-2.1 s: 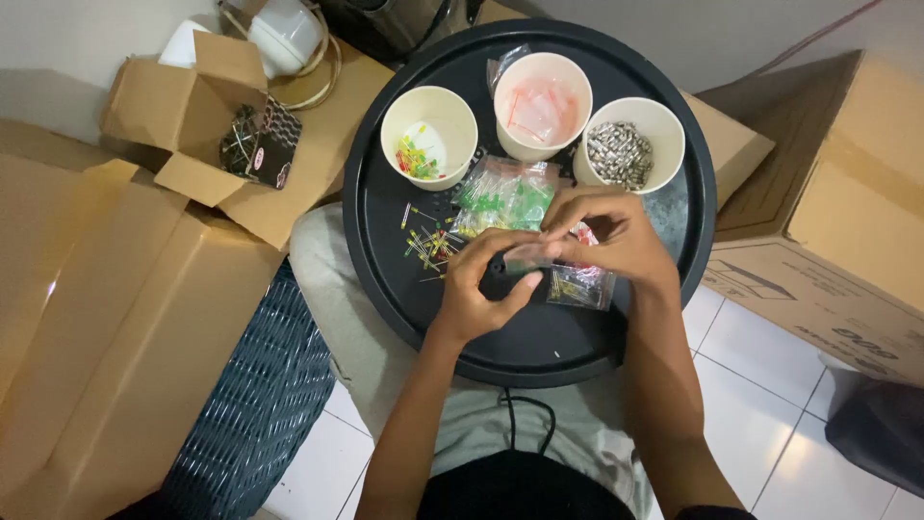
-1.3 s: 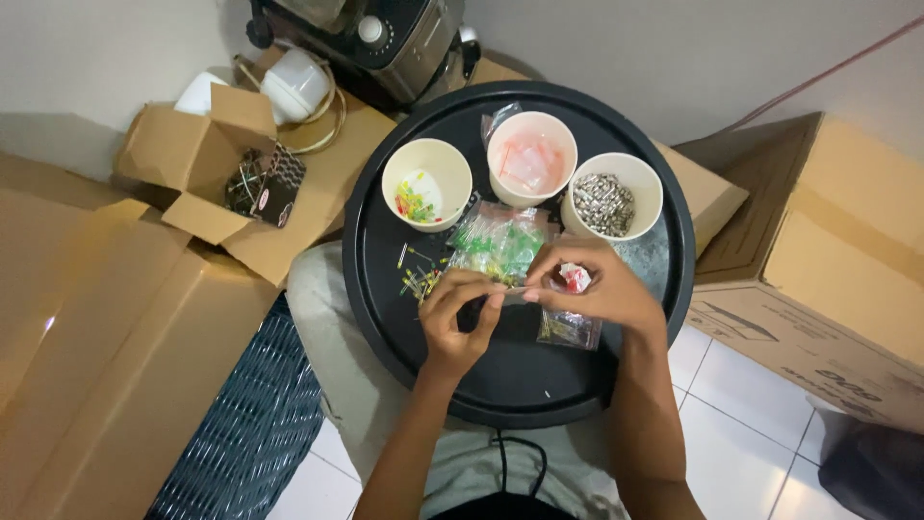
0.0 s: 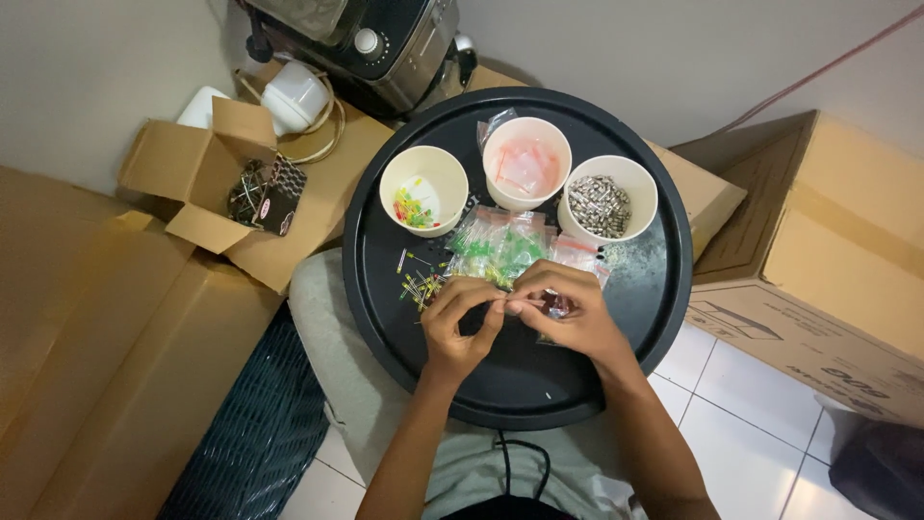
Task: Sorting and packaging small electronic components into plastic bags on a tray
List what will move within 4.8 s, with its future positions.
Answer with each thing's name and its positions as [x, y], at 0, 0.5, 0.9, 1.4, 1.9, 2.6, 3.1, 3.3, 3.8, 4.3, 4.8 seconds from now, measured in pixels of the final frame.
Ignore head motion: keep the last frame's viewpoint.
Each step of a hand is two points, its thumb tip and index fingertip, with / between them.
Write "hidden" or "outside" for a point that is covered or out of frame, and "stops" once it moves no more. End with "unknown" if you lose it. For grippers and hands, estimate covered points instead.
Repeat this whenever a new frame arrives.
left hand: [502, 295]/[506, 294] [497, 294]/[504, 293] [502, 294]/[505, 297] [488, 292]/[491, 296] [503, 300]/[500, 306] [493, 297]/[491, 280] [504, 330]/[488, 290] [500, 320]/[490, 286] [497, 321]/[492, 282] [504, 311]/[498, 286] [500, 316]/[493, 295]
right hand: [507, 300]/[510, 301] [509, 298]/[513, 298] [503, 311]/[510, 303] [506, 303]/[515, 299] [500, 305]/[514, 306] [528, 294]/[534, 277] [521, 307]/[524, 291] [518, 307]/[524, 299] [512, 312]/[512, 300] [514, 316]/[509, 296] [520, 317]/[512, 306]

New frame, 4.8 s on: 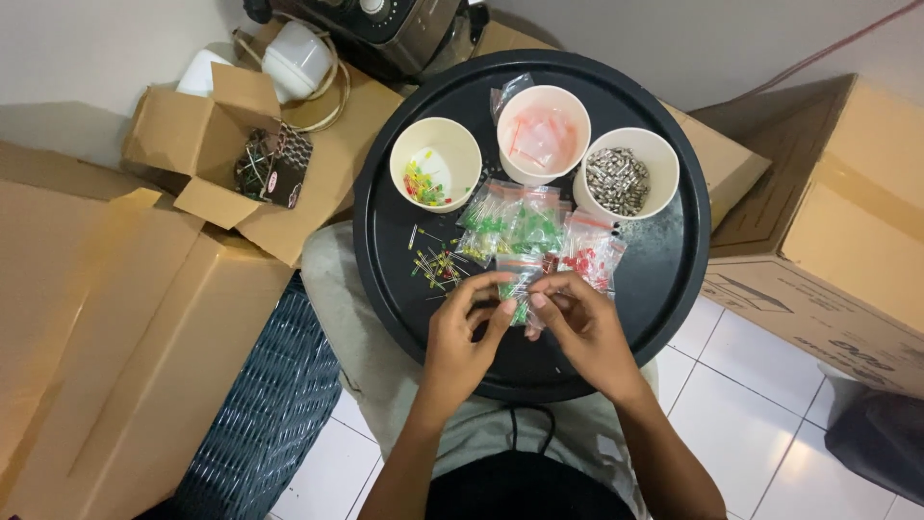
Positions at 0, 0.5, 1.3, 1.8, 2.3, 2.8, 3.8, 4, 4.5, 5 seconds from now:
small zip bag of green LEDs: [518, 287] [522, 220] stops
pinch of loose LEDs: hidden hidden hidden hidden hidden [423, 255] [418, 250] [418, 247] [450, 247] [523, 282]
left hand: [512, 302]/[506, 279] [517, 234]/[510, 204] [513, 211]/[509, 177] [409, 240]/[416, 218] [395, 297]/[396, 260] [406, 262]/[409, 259] [402, 245]/[407, 244] [404, 247]/[411, 244] [443, 252]/[440, 237] [518, 289]/[521, 275]
right hand: [532, 302]/[525, 290] [548, 237]/[546, 213] [534, 207]/[530, 193] [463, 241]/[458, 230] [434, 271]/[422, 260] [432, 235]/[429, 228] [426, 246]/[428, 232] [421, 256]/[423, 242] [463, 259]/[463, 250] [527, 297]/[529, 295]

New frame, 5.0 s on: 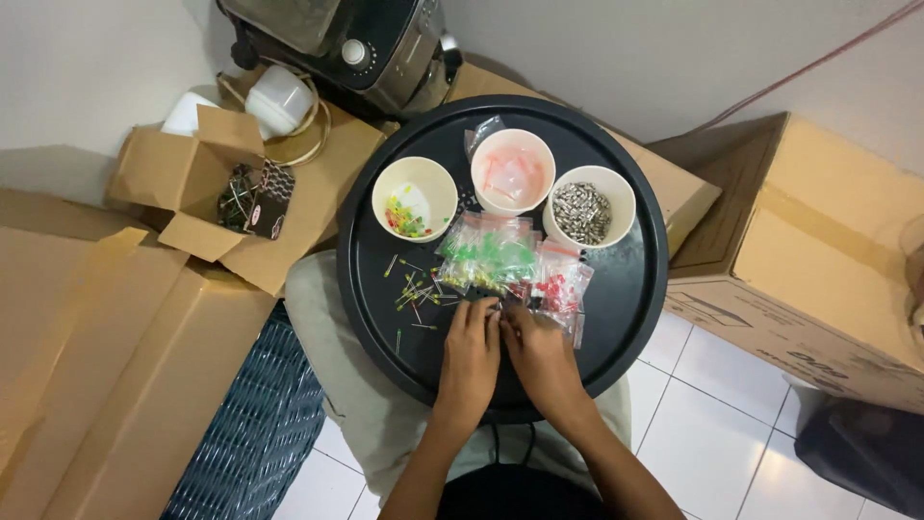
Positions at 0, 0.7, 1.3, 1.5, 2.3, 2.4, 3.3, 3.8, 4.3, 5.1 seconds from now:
pinch of loose LEDs: hidden hidden hidden hidden hidden hidden [404, 281] [400, 279] [399, 278] [507, 302]
left hand: [493, 316]/[495, 303] [454, 305]/[458, 300] [410, 305]/[403, 297] [398, 302]/[391, 293] [419, 331]/[410, 318] [409, 324]/[404, 312] [386, 295]/[389, 273] [382, 280]/[385, 266] [390, 281]/[395, 274] [504, 308]/[504, 283]
right hand: [502, 323]/[504, 321] [474, 311]/[472, 302] [425, 294]/[429, 291] [431, 286]/[431, 286] [431, 301]/[435, 298] [424, 309]/[432, 298] [422, 287]/[420, 285] [410, 284]/[413, 280] [406, 284]/[404, 273] [511, 309]/[508, 284]

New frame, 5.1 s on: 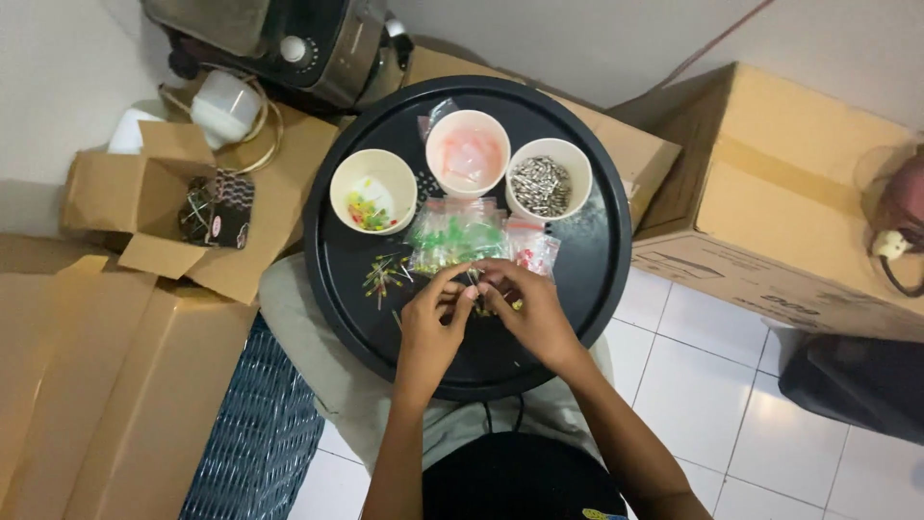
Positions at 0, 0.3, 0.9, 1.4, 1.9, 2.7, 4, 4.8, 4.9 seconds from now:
pinch of loose LEDs: hidden hidden hidden hidden hidden [363, 274] [472, 269] [480, 296] [480, 296]
left hand: [470, 288]/[469, 264] [472, 298]/[478, 278] [436, 284]/[443, 270] [315, 270]/[318, 255] [353, 293]/[352, 266] [355, 286]/[351, 285] [464, 266]/[459, 266] [473, 296]/[470, 299] [463, 290]/[463, 297]
right hand: [480, 288]/[475, 264] [478, 293]/[477, 281] [455, 275]/[456, 265] [364, 256]/[360, 250] [382, 262]/[367, 257] [372, 260]/[374, 257] [477, 271]/[483, 268] [484, 298]/[484, 302] [488, 294]/[483, 291]

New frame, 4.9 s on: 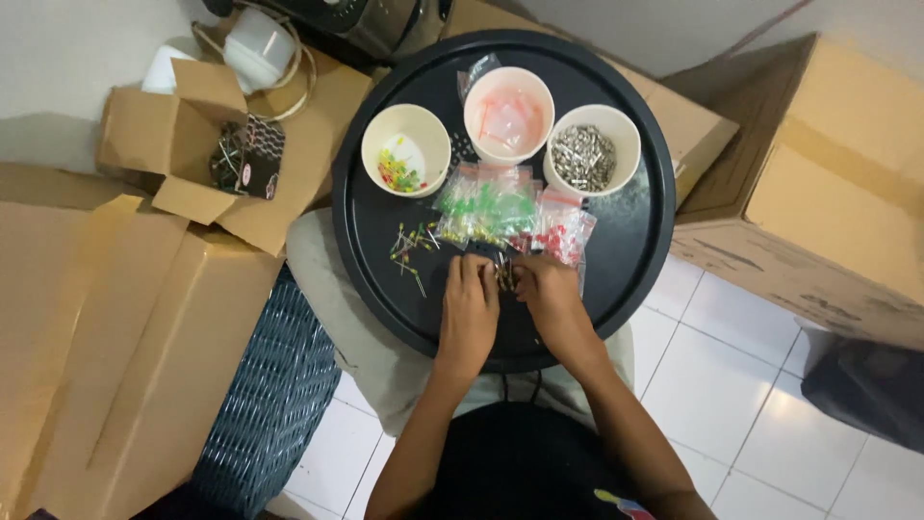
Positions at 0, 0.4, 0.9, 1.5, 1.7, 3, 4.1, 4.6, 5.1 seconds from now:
left hand: [489, 267]/[489, 274] [490, 267]/[496, 251] [349, 229]/[336, 201] [375, 265]/[372, 244] [421, 285]/[401, 272] [434, 248]/[433, 233] [502, 280]/[506, 254] [384, 245]/[371, 220] [382, 275]/[384, 251]
right hand: [514, 273]/[509, 270] [507, 260]/[498, 250] [396, 207]/[386, 198] [432, 234]/[420, 230] [430, 234]/[422, 230] [446, 238]/[444, 226] [509, 255]/[509, 237] [417, 217]/[412, 198] [424, 248]/[422, 248]

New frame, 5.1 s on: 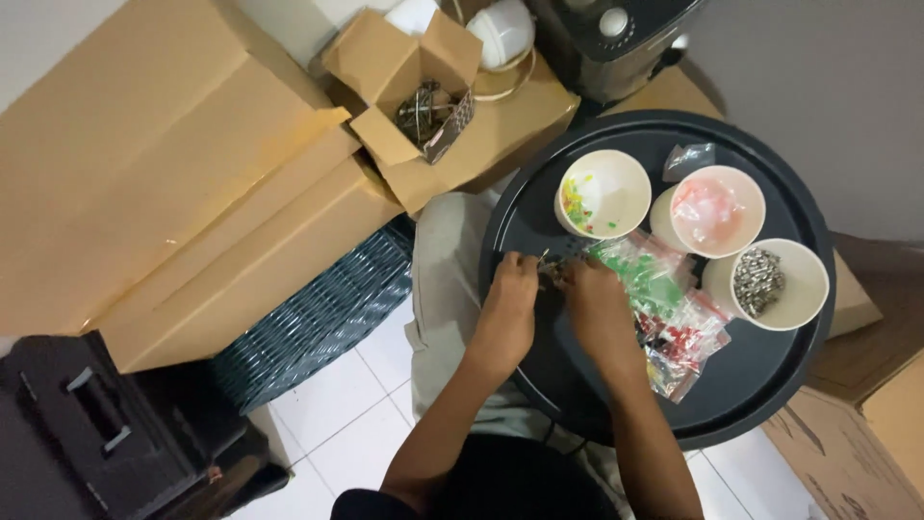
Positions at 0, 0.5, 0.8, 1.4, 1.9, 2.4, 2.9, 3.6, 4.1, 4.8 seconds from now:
pinch of loose LEDs: hidden hidden [547, 269] [546, 266] [554, 264] [607, 286] [657, 340] hidden hidden hidden
left hand: [525, 289]/[537, 269] [518, 283]/[534, 264] [527, 283]/[539, 265] [531, 280]/[534, 283] [542, 279]/[550, 261] [599, 291]/[601, 279] [653, 339]/[661, 330] [663, 342]/[670, 328] [759, 229]/[778, 208] [703, 194]/[717, 183]
right hand: [567, 283]/[565, 281] [554, 280]/[560, 275] [562, 265]/[567, 268] [564, 262]/[558, 259] [558, 273]/[557, 252] [612, 289]/[612, 267] [655, 339]/[660, 324] [673, 339]/[671, 329] [786, 242]/[782, 233] [699, 233]/[697, 209]

